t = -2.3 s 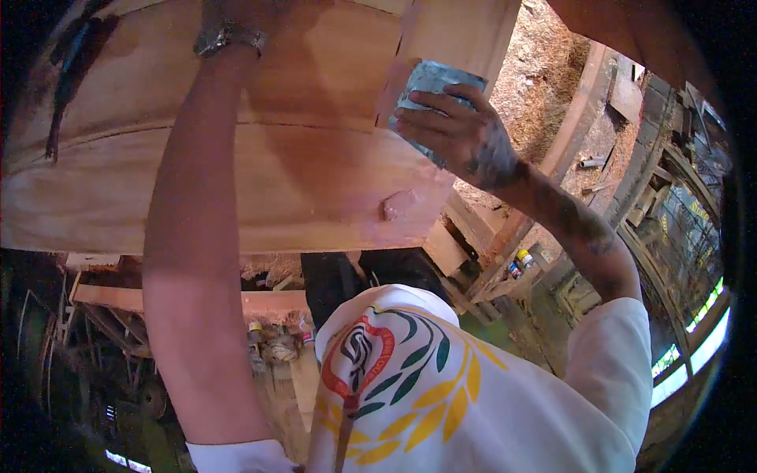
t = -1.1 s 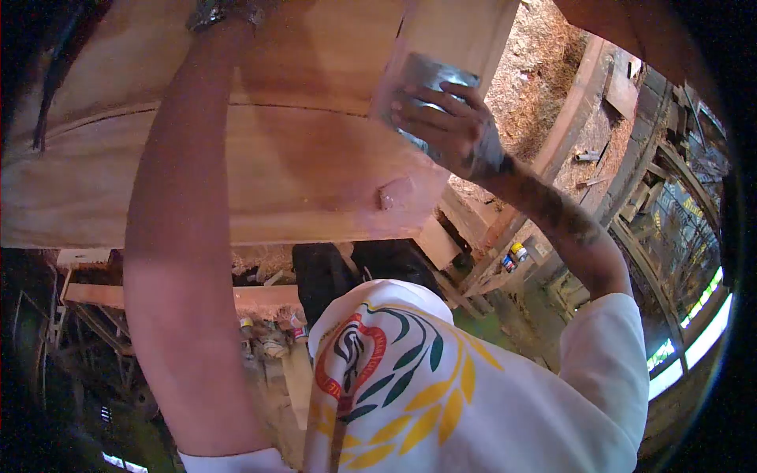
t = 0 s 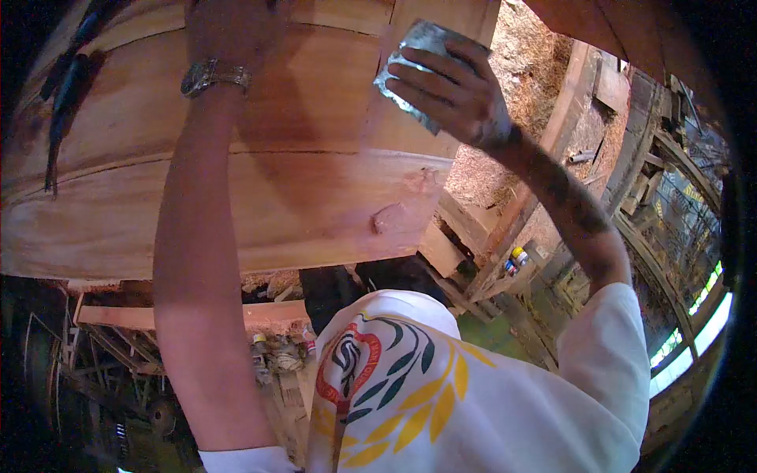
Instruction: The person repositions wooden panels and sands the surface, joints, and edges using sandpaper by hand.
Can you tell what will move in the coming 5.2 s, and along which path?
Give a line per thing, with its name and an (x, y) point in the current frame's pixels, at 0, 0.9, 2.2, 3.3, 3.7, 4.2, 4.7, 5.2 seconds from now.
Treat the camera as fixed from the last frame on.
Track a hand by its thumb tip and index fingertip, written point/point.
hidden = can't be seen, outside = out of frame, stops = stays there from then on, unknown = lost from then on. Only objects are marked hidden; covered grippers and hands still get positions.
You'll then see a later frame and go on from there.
flat metal putty scraper: (423, 71) (392, 48) (387, 248) (367, 160) (365, 202) (421, 13) (443, 18) (421, 46)
right hand: (424, 106)/(390, 86) (420, 60)/(384, 41) (390, 261)/(392, 235) (385, 168)/(366, 150) (377, 212)/(359, 187) (429, 40)/(403, 23) (454, 35)/(422, 12) (432, 66)/(414, 53)

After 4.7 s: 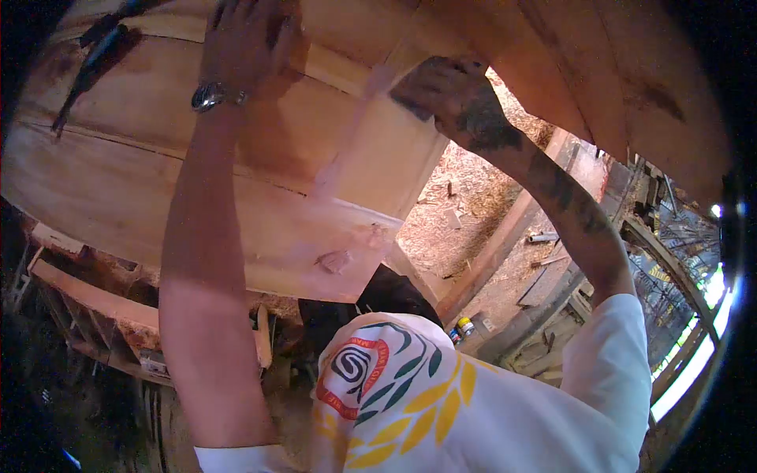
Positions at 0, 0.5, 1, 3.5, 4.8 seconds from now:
flat metal putty scraper: (418, 90) (391, 112) (415, 72) hidden (292, 211)
right hand: (424, 107)/(401, 82) (396, 131)/(384, 118) (416, 94)/(397, 74) unknown

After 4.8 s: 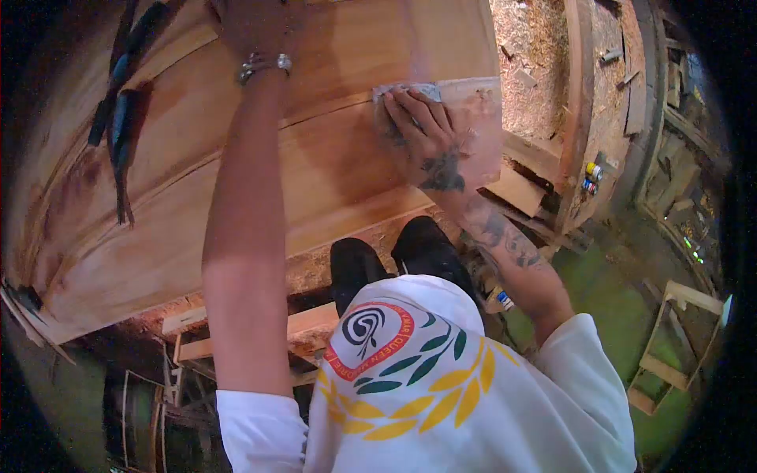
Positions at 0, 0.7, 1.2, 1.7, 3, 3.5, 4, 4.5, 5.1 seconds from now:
flat metal putty scraper: (405, 109) (416, 113) (364, 140) (436, 105) (363, 145) (379, 121) (378, 138) (435, 86) (385, 99)
left hand: outside (391, 141)/(409, 112) (352, 137)/(363, 119) (406, 126)/(414, 108) (346, 146)/(360, 129) (350, 145)/(360, 121) (369, 143)/(384, 107) (426, 74)/(424, 69) (370, 90)/(396, 72)
right hand: (403, 135)/(389, 96) (417, 129)/(415, 96) (382, 148)/(379, 115) (430, 128)/(426, 100) (381, 148)/(378, 121) (379, 147)/(370, 122) (399, 142)/(394, 114) (436, 99)/(434, 91) (384, 113)/(381, 103)

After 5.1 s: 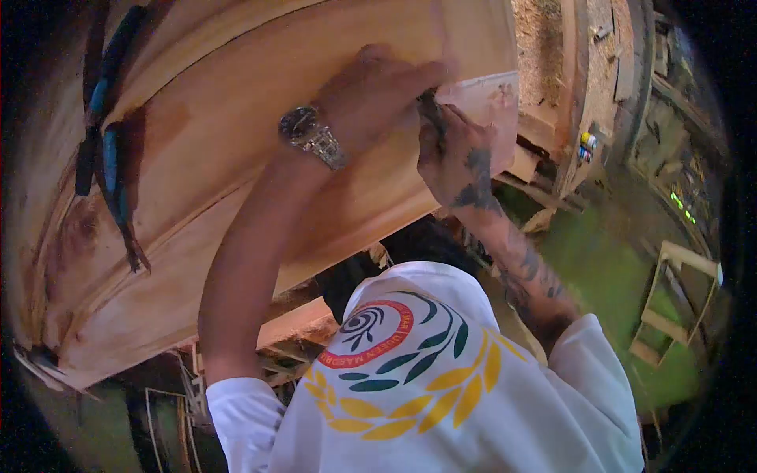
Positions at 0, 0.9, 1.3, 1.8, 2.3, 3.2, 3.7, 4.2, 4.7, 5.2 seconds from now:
flat metal putty scraper: (431, 110) (477, 111) (475, 108) (504, 123) (437, 120) (385, 143) (402, 166) (370, 152) (381, 158) (414, 138)
left hand: (414, 100)/(439, 81) (459, 142)/(458, 129) (463, 131)/(461, 116) (492, 116)/(499, 101) (420, 119)/(439, 96) (365, 167)/(364, 155) (383, 178)/(385, 155) (356, 161)/(370, 128) (344, 186)/(361, 151) (393, 170)/(392, 155)
right hand: (430, 125)/(427, 114) (476, 133)/(469, 107) (469, 141)/(463, 115) (502, 120)/(500, 95) (444, 142)/(439, 114) (385, 173)/(373, 145) (413, 172)/(399, 145) (374, 166)/(373, 142) (388, 178)/(372, 149) (414, 167)/(401, 138)

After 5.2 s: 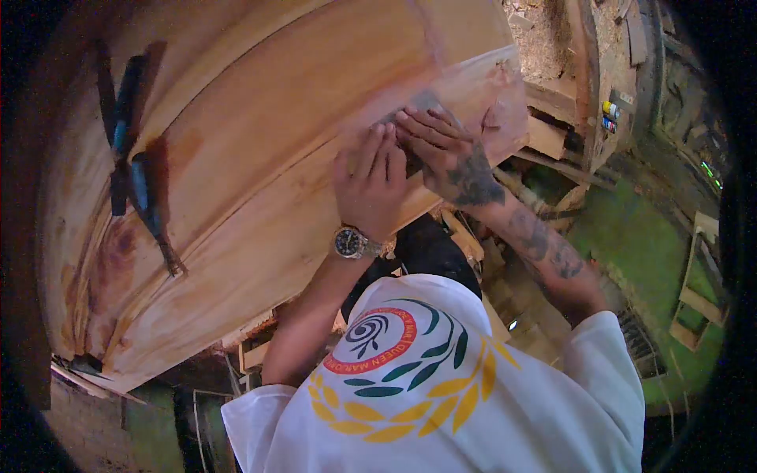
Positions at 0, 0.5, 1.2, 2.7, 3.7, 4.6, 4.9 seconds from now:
flat metal putty scraper: (412, 128) (428, 98) (321, 169) (340, 144) (340, 167) (518, 139) (512, 139)
left hand: (395, 161)/(392, 147) (415, 103)/(422, 70) (315, 165)/(320, 135) (335, 152)/(340, 113) (306, 207)/(309, 164) (440, 183)/(457, 151) (194, 212)/(187, 187)
right hand: (416, 155)/(399, 129) (433, 119)/(427, 100) (350, 179)/(337, 160) (366, 161)/(346, 132) (345, 194)/(321, 168) (518, 145)/(520, 132) (512, 142)/(510, 128)

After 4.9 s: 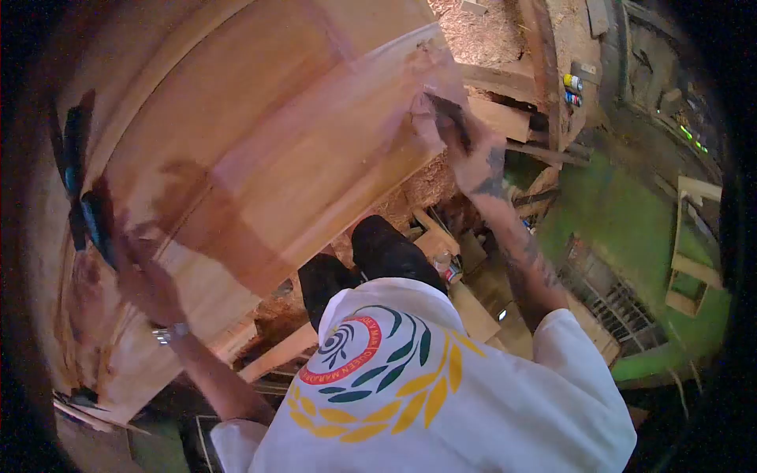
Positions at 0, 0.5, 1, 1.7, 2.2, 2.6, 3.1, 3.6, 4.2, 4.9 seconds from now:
flat metal putty scraper: (447, 117) (438, 109) (417, 116) (383, 143) (210, 214) (220, 215) (221, 214) (209, 231) (187, 254) (194, 268)
pair of blue-handled chisels: (83, 199) (87, 201) (85, 204) (84, 254) (94, 240) (91, 252) (64, 257) (61, 268) (61, 291) (65, 285)
left hand: (134, 235)/(128, 211) (106, 179)/(90, 176) (104, 180)/(88, 180) (101, 184)/(74, 196) (113, 178)/(73, 180) (94, 184)/(59, 184) (66, 228)/(42, 218) (68, 243)/(40, 242) (52, 263)/(35, 261) (52, 259)/(43, 254)
right hand: (447, 119)/(445, 105) (435, 112)/(433, 110) (410, 120)/(411, 110) (373, 145)/(371, 129) (223, 212)/(193, 208) (227, 218)/(201, 212) (238, 219)/(205, 204) (218, 244)/(191, 230) (204, 256)/(174, 249) (207, 269)/(178, 256)

